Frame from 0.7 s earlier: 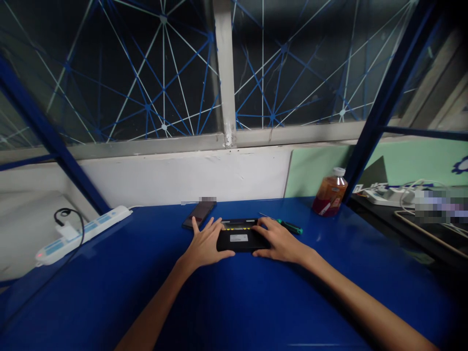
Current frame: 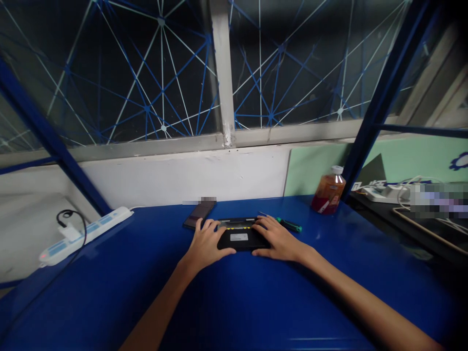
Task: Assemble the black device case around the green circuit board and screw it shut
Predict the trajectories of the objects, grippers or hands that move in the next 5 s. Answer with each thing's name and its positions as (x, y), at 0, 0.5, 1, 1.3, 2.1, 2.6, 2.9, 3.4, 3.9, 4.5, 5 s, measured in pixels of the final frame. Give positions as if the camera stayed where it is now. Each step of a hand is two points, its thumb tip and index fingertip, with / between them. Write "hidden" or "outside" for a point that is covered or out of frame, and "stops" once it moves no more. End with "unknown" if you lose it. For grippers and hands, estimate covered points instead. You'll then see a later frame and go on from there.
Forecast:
left hand: (234, 249)/(227, 231) (236, 249)/(224, 233) (235, 249)/(224, 231) (234, 248)/(225, 232) (235, 252)/(227, 235) (234, 252)/(224, 234) (235, 253)/(226, 234) (235, 261)/(226, 237) (229, 259)/(225, 237) (229, 242)/(225, 234) (226, 235)/(224, 230)
right hand: (255, 255)/(252, 227) (254, 253)/(256, 228) (255, 253)/(255, 227) (255, 254)/(255, 227) (254, 256)/(256, 228) (255, 257)/(257, 227) (254, 257)/(255, 229) (256, 263)/(256, 234) (257, 259)/(256, 233) (259, 242)/(255, 227) (258, 231)/(254, 222)

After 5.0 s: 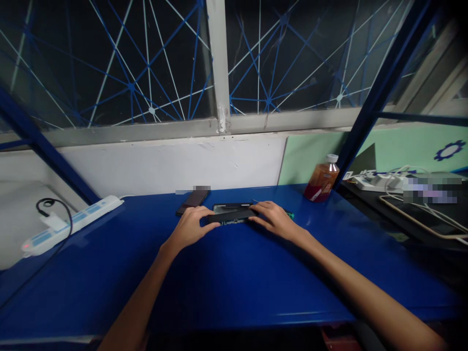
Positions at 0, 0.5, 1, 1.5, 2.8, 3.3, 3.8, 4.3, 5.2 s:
black case panel with green circuit board: (232, 216) (234, 219) (238, 230) (240, 241) (239, 232) stops
green and black screwdriver: (288, 214) (288, 214) (288, 214) (288, 214) (288, 214) (278, 207) (276, 208) (277, 188) (263, 192)
left hand: (219, 223)/(218, 218) (218, 218)/(219, 216) (220, 222)/(220, 220) (222, 229)/(220, 233) (219, 222)/(219, 224) (217, 221)/(219, 223) (217, 222)/(217, 223) (217, 221)/(218, 224) (244, 220)/(244, 217)
right hand: (251, 219)/(248, 209) (250, 215)/(251, 210) (253, 218)/(250, 217) (252, 228)/(252, 228) (250, 218)/(254, 218) (267, 204)/(269, 201) (276, 212)/(278, 209) (273, 191)/(276, 187) (253, 191)/(257, 192)

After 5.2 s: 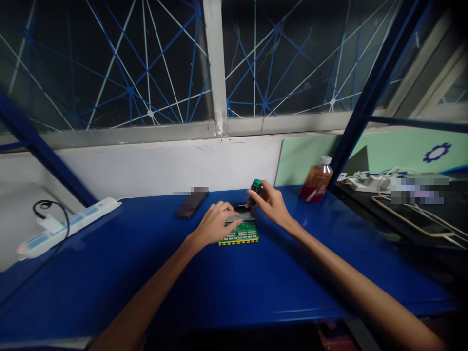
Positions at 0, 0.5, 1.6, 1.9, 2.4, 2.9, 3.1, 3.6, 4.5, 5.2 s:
left hand: (240, 222)/(241, 218) (250, 219)/(254, 220) stops
right hand: (250, 193)/(253, 194) (249, 197)/(253, 197) (248, 199)/(247, 195) (249, 199)/(250, 197) (246, 205)/(248, 197) (244, 207)/(246, 201) (244, 206)/(246, 202) (246, 206)/(249, 208) stops

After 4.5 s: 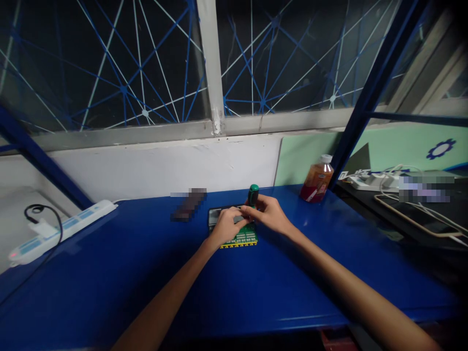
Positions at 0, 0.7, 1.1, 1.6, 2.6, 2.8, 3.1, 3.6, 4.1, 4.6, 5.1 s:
green and black screwdriver: (252, 199) (252, 200) (251, 198) (253, 198) (255, 199) (255, 199) (257, 197) (281, 180) (280, 180) (238, 205) (239, 209)
left hand: (250, 219)/(253, 218) (250, 220)/(253, 221) (248, 222)/(254, 222) (249, 220)/(253, 221) (248, 221)/(253, 221) (245, 221)/(254, 221) (248, 225)/(253, 222) (257, 221)/(260, 217) (259, 213)/(263, 210) (229, 230)/(234, 227) (236, 234)/(240, 233)
right hand: (244, 208)/(247, 209) (244, 210)/(246, 207) (246, 207)/(246, 206) (246, 206)/(247, 206) (246, 206)/(248, 209) (246, 204)/(250, 209) (248, 202)/(251, 208) (270, 181)/(271, 188) (270, 183)/(274, 192) (227, 213)/(240, 218) (230, 215)/(242, 220)

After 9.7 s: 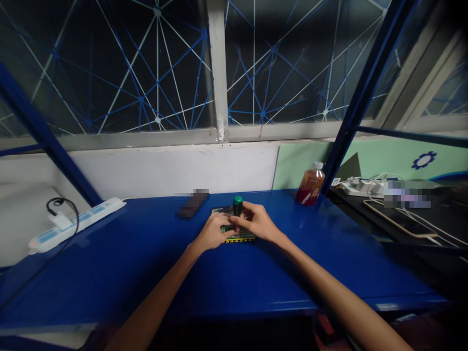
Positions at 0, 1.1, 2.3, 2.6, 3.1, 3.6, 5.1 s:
right hand: (232, 219)/(235, 217) (232, 218)/(236, 217) (234, 217)/(233, 206) (232, 221)/(233, 209) (231, 221)/(233, 211) (231, 220)/(235, 214) (232, 217)/(233, 216)

